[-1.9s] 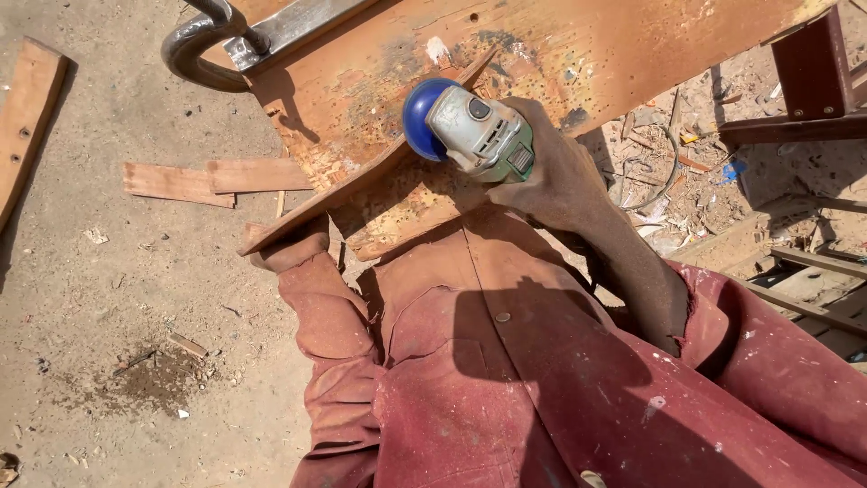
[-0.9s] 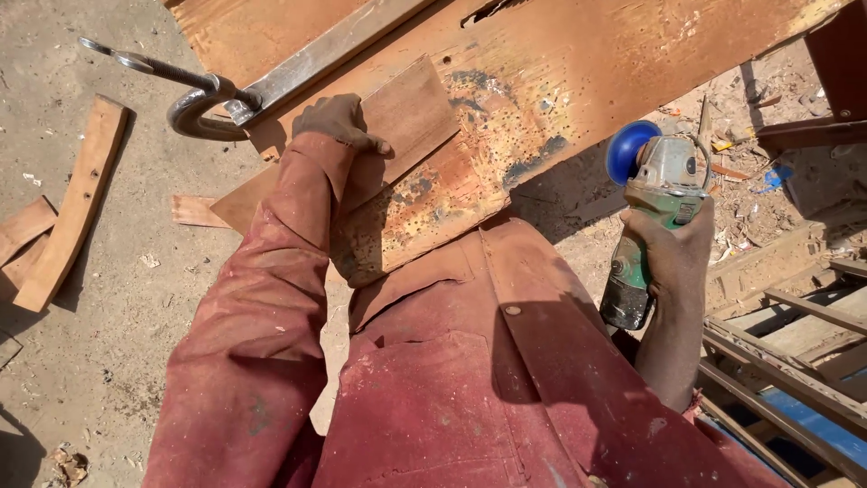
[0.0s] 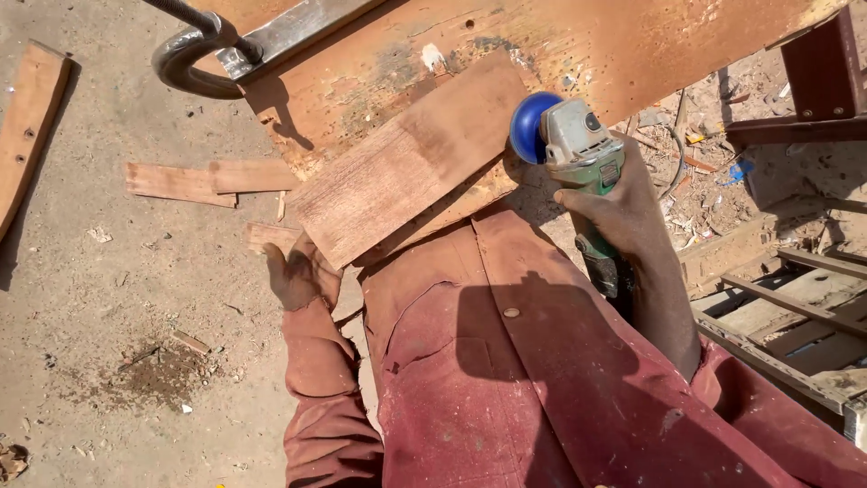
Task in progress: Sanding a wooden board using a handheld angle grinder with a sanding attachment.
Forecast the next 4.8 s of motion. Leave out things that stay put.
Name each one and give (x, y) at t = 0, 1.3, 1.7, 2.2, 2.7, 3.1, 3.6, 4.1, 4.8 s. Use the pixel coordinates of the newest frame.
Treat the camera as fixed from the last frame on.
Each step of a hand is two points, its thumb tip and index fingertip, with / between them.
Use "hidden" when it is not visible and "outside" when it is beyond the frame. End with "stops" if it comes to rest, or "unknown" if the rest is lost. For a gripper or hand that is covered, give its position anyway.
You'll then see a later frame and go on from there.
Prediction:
green angle grinder with blue sanding disc: (585, 163) (539, 157) (531, 151) (478, 137) (450, 146) (430, 162) (434, 127) (497, 89) (459, 174)
short curved wooden board: (410, 159) (406, 138) (404, 141) (397, 147) (392, 152) (393, 158) (389, 153) (408, 147) (403, 142)
left hand: (262, 246)/(320, 228) (312, 182)/(311, 191) (311, 187)/(309, 193) (301, 183)/(306, 222) (308, 185)/(303, 226) (315, 185)/(310, 196) (310, 183)/(307, 225) (308, 186)/(303, 227) (313, 185)/(279, 187)
right hand: (550, 199)/(590, 140) (513, 193)/(549, 144) (515, 185)/(543, 134) (471, 177)/(495, 119) (450, 186)/(465, 125) (436, 196)/(445, 139) (433, 164)/(450, 107) (486, 130)/(515, 75) (468, 203)/(476, 146)

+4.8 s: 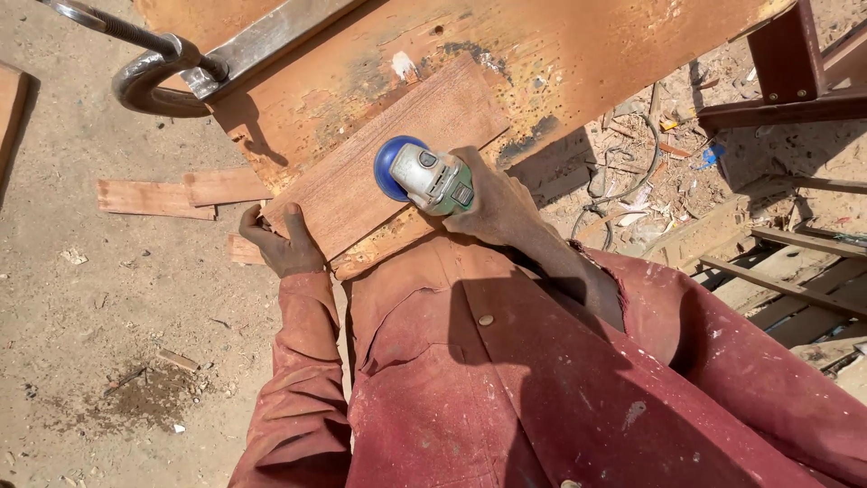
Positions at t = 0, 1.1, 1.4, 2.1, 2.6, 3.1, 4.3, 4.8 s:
green angle grinder with blue sanding disc: (440, 187) (539, 176) (500, 205) (523, 159) (426, 224) (542, 116) (420, 148) (408, 130)
short curved wooden board: (383, 153) (413, 164) (406, 178) (389, 223) (375, 214) (359, 192) (340, 206) (331, 206)
left hand: (295, 202)/(261, 205) (369, 298)/(318, 216) (368, 326)/(328, 251) (372, 351)/(359, 286) (328, 342)/(359, 332) (252, 298)/(286, 286) (258, 252)/(237, 256) (282, 269)/(225, 247)
right hand: (451, 215)/(456, 158) (522, 222)/(546, 151) (505, 248)/(509, 167) (519, 215)/(526, 127) (436, 257)/(426, 177) (516, 150)/(544, 88) (426, 187)/(429, 119) (410, 174)/(418, 107)

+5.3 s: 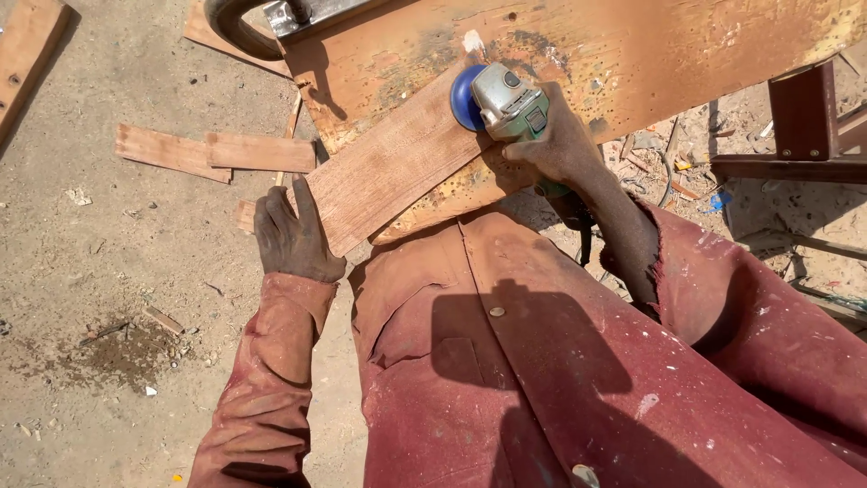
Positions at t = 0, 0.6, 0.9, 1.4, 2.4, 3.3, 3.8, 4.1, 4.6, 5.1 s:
green angle grinder with blue sanding disc: (515, 111) (517, 114) (515, 85) (535, 111) (474, 158) (525, 135) (550, 159) (475, 200) (524, 184) (599, 117)
short curved wooden board: (406, 153) (408, 152) (411, 142) (421, 142) (426, 149) (410, 147) (417, 144) (425, 142) (431, 153) (443, 155)
left hand: (327, 251)/(296, 180) (338, 257)/(297, 177) (335, 255)/(296, 176) (338, 253)/(297, 174) (337, 254)/(297, 175) (335, 253)/(296, 175) (338, 256)/(296, 174) (343, 263)/(298, 173) (348, 281)/(320, 202) (356, 291)/(333, 219)
right hand: (502, 153)/(529, 95) (505, 148)/(530, 92) (503, 127)/(528, 73) (518, 154)/(546, 104) (481, 192)/(492, 138) (511, 167)/(537, 116) (530, 195)/(559, 146) (490, 232)/(497, 172) (525, 226)/(540, 154) (576, 168)/(608, 89)

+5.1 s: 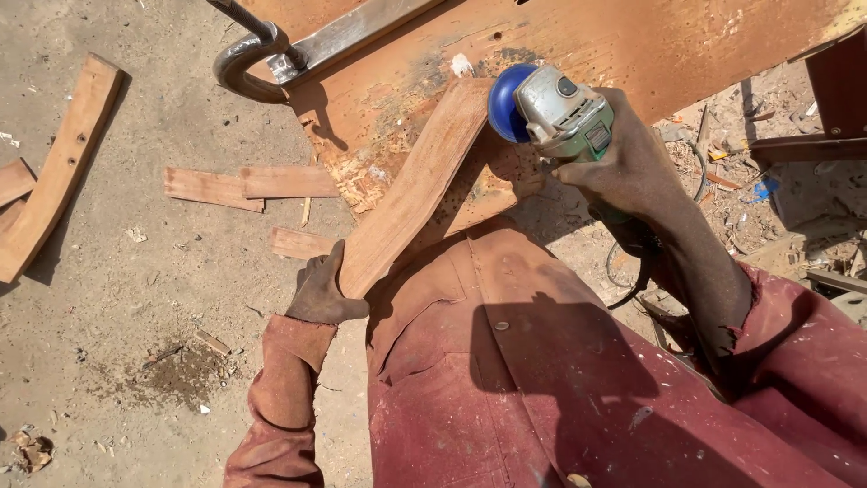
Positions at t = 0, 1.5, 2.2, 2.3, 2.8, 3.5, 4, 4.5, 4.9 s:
green angle grinder with blue sanding disc: (574, 127) (591, 119) (682, 143) (696, 139) (715, 123) (632, 144) (618, 146) (601, 116) (555, 113)
short curved wooden board: (420, 180) (325, 280) (294, 264) stops
short curved wooden board: hidden hidden outside outside outside (475, 143) (472, 152) (463, 153) (465, 148)
left hand: (364, 310)/(342, 243) (362, 377)/(372, 345) (405, 106)/(377, 76) (453, 1)/outside outside (433, 225)/(395, 138) (433, 228)/(377, 149) (433, 225)/(377, 151) (431, 221)/(377, 151)
right hand: (556, 180)/(582, 100) (562, 149)/(590, 97) (645, 154)/(671, 132) (659, 150)/(698, 127) (686, 124)/(728, 113) (599, 164)/(637, 127) (585, 172)/(621, 136) (568, 148)/(604, 112) (544, 150)/(581, 80)

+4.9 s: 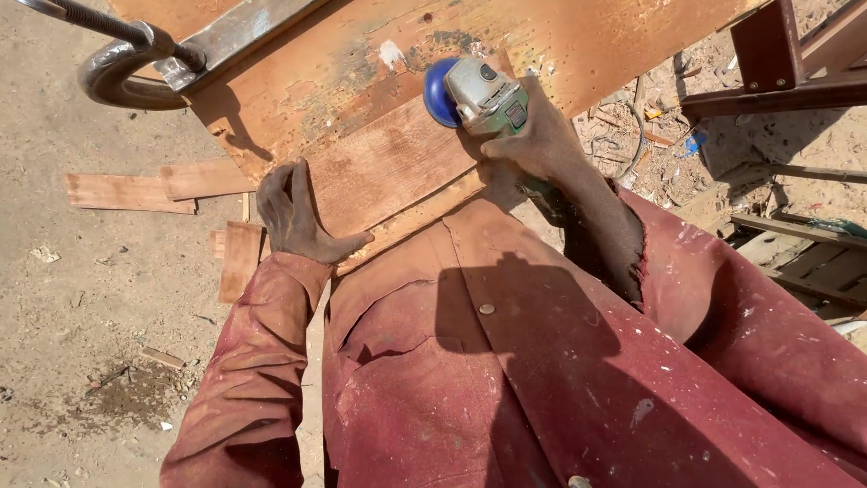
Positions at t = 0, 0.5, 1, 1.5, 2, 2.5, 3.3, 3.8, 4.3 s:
green angle grinder with blue sanding disc: (494, 106) (538, 103) (564, 125) (510, 170) (480, 170) (457, 192) (441, 232) (424, 164) (414, 149)
short curved wooden board: (400, 157) (410, 152) (411, 147) (406, 158) (394, 167) (379, 179) (389, 173) (371, 192) (371, 183)
left hand: (373, 231)/(301, 163) (376, 229)/(306, 159) (377, 227)/(304, 154) (370, 229)/(299, 162) (298, 204)/(255, 202) (284, 204)/(249, 195) (286, 203)/(247, 195) (282, 220)/(253, 200) (281, 208)/(251, 196)
right hand: (486, 148)/(519, 67) (519, 141)/(551, 96) (538, 160)/(570, 129) (492, 211)/(522, 163) (469, 208)/(494, 158) (447, 233)/(469, 174) (452, 270)/(464, 214) (435, 215)/(440, 150) (421, 200)/(425, 134)

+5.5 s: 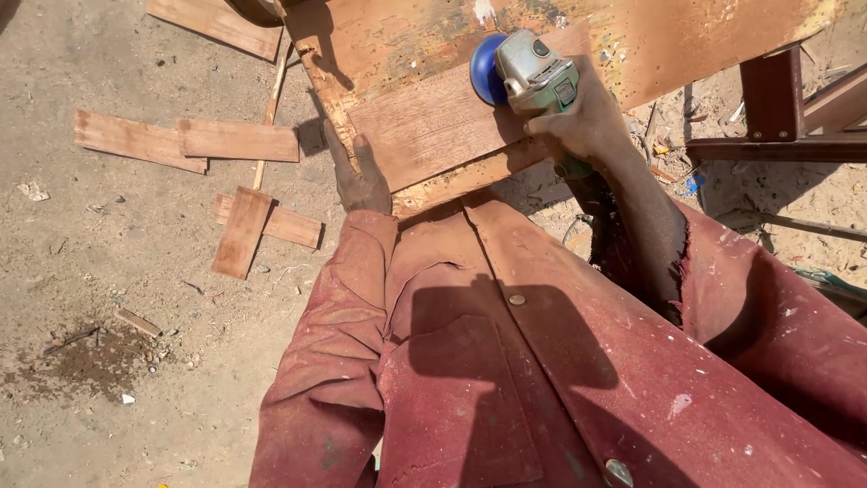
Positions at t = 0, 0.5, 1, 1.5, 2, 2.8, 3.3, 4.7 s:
green angle grinder with blue sanding disc: (545, 84) (587, 128) (581, 135) (736, 155) (759, 137) (612, 80) (609, 46) (614, 35)
short curved wooden board: (467, 108) (476, 104) (475, 108) (504, 93) (503, 125) (459, 101) (465, 99) (474, 97)
left hand: (354, 140)/(320, 122) (367, 126)/(327, 116) (371, 131)/(329, 123) (467, 182)/(399, 85) (442, 170)/(439, 191) (342, 122)/(342, 133) (347, 107)/(356, 136) (346, 103)/(350, 142)
right hand: (526, 130)/(550, 76) (572, 161)/(599, 115) (585, 166)/(599, 115) (706, 159)/(737, 142) (725, 139)/(764, 112) (587, 121)/(622, 66) (584, 83)/(617, 38) (595, 71)/(629, 30)

